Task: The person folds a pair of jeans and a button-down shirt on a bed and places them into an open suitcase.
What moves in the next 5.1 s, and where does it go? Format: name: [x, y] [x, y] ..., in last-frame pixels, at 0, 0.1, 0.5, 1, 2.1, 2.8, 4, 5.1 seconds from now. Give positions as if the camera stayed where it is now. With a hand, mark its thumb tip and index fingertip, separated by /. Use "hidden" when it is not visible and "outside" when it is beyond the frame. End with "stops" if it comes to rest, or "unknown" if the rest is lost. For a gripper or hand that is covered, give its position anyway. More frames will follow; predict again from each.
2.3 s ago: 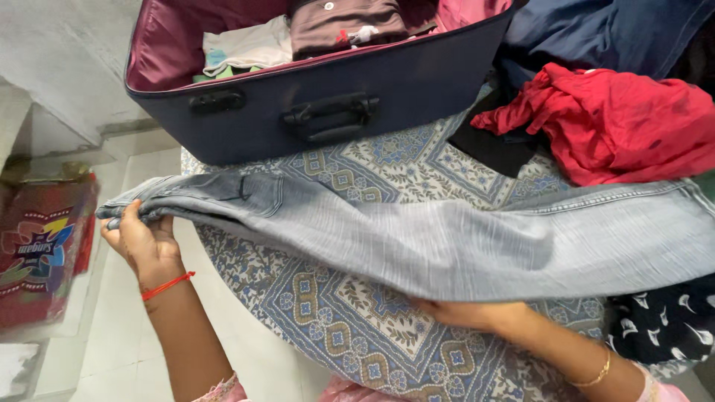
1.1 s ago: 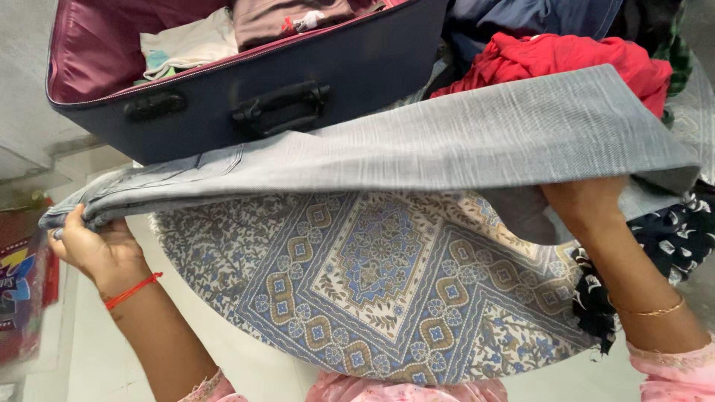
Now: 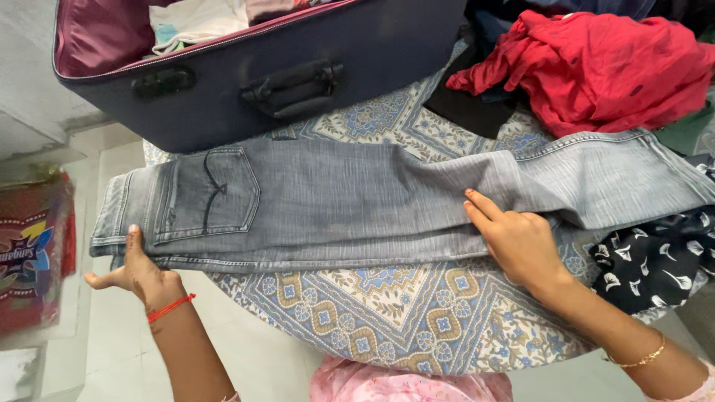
grey denim jeans: [385, 203] [382, 202] [381, 207] [378, 213] [445, 80] [416, 207] [407, 211] [418, 213]
left hand: [139, 232]/[87, 269] [141, 236]/[89, 266] [130, 244]/[124, 249] [124, 247]/[104, 253] [91, 126]/[76, 77] [184, 219]/[178, 204] [331, 136]/[322, 118] [392, 185]/[391, 151]
right hand: [494, 235]/[470, 206] [490, 226]/[472, 203] [502, 246]/[489, 230] [481, 275]/[468, 242] [669, 69]/[666, 66] [490, 208]/[496, 206] [398, 149]/[405, 146] [559, 158]/[563, 153]

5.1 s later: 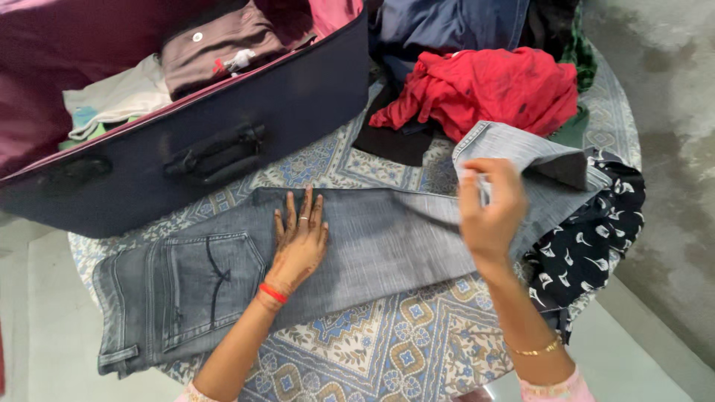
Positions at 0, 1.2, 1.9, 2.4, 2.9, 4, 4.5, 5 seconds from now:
grey denim jeans: [363, 248] [327, 250] [308, 259] [289, 258] [279, 265] [297, 261] [298, 266] [274, 266]
left hand: [333, 227]/[324, 195] [259, 236]/[283, 215] [155, 280]/[153, 257] [124, 304]/[123, 265] [115, 316]/[117, 279] [272, 263]/[244, 229] [405, 258]/[403, 221] [393, 267]/[389, 231]
right hand: [466, 179]/[469, 174] [335, 255]/[320, 223] [385, 226]/[383, 201] [370, 239]/[363, 207] [357, 241]/[348, 207] [389, 227]/[390, 195] [529, 211]/[527, 205] [352, 258]/[337, 234]

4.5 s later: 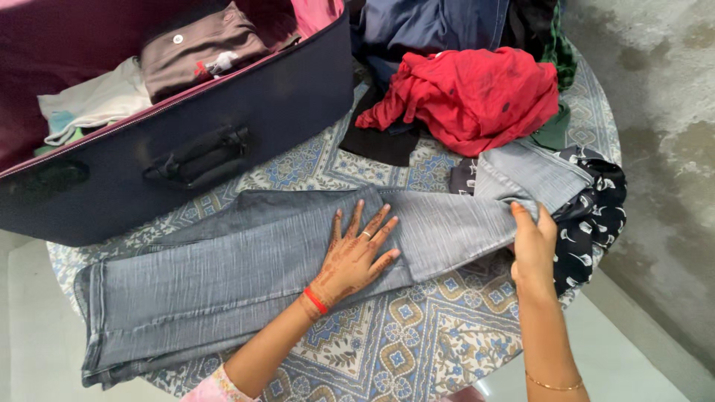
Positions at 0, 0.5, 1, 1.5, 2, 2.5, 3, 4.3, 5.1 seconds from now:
grey denim jeans: [290, 266] [266, 266] [258, 268] [260, 269] [255, 266] [256, 268] [255, 266] [264, 271] [312, 248]
left hand: [397, 254]/[395, 217] [386, 264]/[381, 228] [325, 329]/[327, 306] [176, 256]/[148, 253] [110, 312]/[77, 286] [88, 291]/[76, 263] [122, 286]/[92, 263] [271, 191]/[249, 183] [266, 192]/[261, 171]
right hand: [516, 204]/[515, 198] [345, 254]/[329, 230] [367, 246]/[356, 229] [370, 248]/[360, 229] [368, 248]/[359, 230] [344, 212]/[336, 199] [350, 206]/[360, 166] [378, 234]/[361, 198] [421, 195]/[407, 148]

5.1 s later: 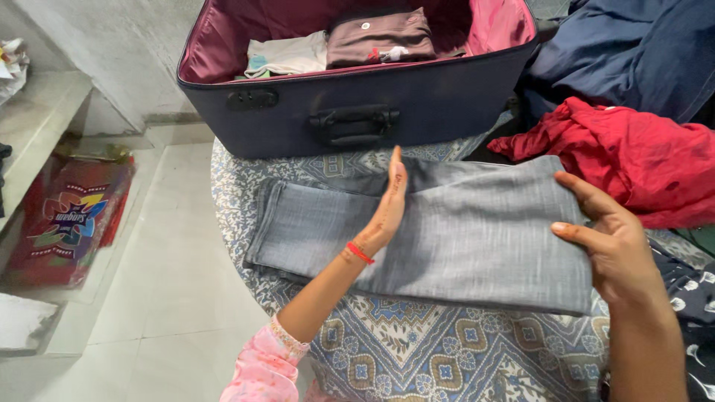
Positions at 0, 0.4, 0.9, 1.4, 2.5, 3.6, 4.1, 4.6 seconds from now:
grey denim jeans: [413, 234] [420, 238] [352, 229] [333, 222] [319, 222] [322, 225] [324, 228] [334, 235]
left hand: [397, 170]/[395, 152] [418, 178]/[419, 167] [296, 197]/[335, 186] [259, 225]/[269, 208] [304, 196]/[301, 167] [275, 208]/[273, 186] [276, 210]/[275, 185] [285, 211]/[274, 171]
right hand: [549, 232]/[553, 182] [535, 217]/[536, 175] [344, 167]/[352, 143] [261, 205]/[265, 184] [327, 241]/[322, 194] [377, 235]/[391, 196] [390, 215]/[399, 206] [399, 224]/[399, 211]

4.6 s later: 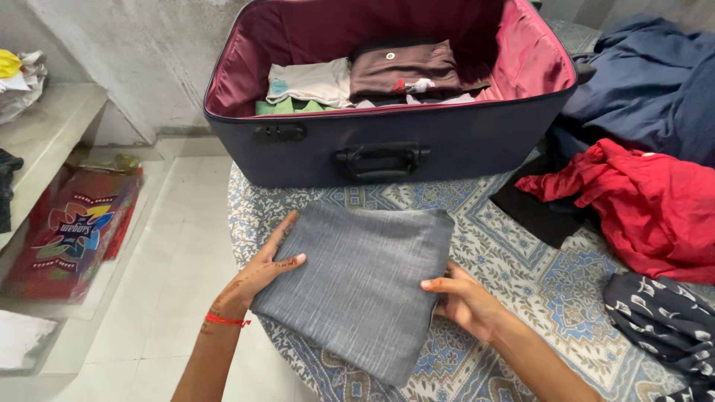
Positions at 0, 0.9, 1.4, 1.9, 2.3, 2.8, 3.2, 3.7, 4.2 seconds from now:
grey denim jeans: [357, 285] [382, 284] [383, 282] [386, 288] [379, 264] [329, 59] [311, 63] [313, 99] [314, 73]
left hand: [307, 257]/[296, 213] [278, 226]/[303, 231] [338, 275]/[279, 250] [332, 294]/[310, 276] [305, 274]/[290, 219] [261, 46]/[262, 29] [265, 38]/[259, 17] [275, 79]/[273, 66] [276, 64]/[261, 26]
right hand: [428, 279]/[425, 259] [421, 360]/[394, 333] [430, 252]/[439, 234] [426, 247]/[434, 240] [451, 226]/[431, 208] [398, 21]/[384, 35] [354, 47]/[360, 51] [350, 83]/[353, 81] [349, 73]/[353, 47]

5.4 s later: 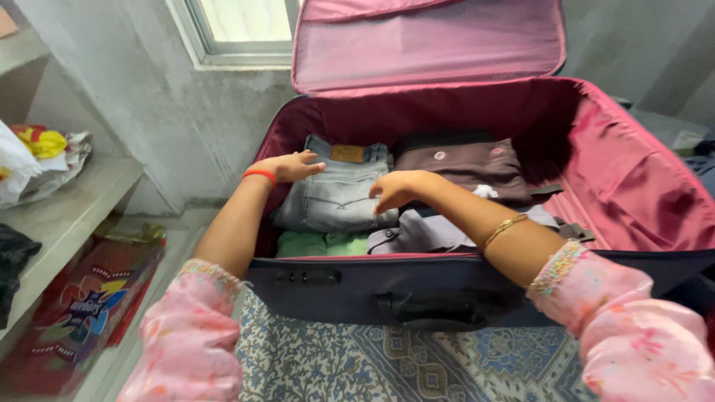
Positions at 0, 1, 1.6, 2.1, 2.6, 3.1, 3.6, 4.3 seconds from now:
grey denim jeans: [337, 190] [334, 172] [334, 172] [334, 172] [334, 172] [334, 172] [334, 172] hidden
navy blue button-down shirt: [698, 168] [698, 168] [698, 168] outside outside outside [538, 371] [448, 378]
left hand: [324, 168]/[315, 155] [563, 255]/[579, 216] outside outside outside outside [587, 278]/[540, 210] [334, 284]/[315, 241]
right hand: [376, 213]/[370, 195] [606, 243]/[616, 198] outside outside outside outside outside outside

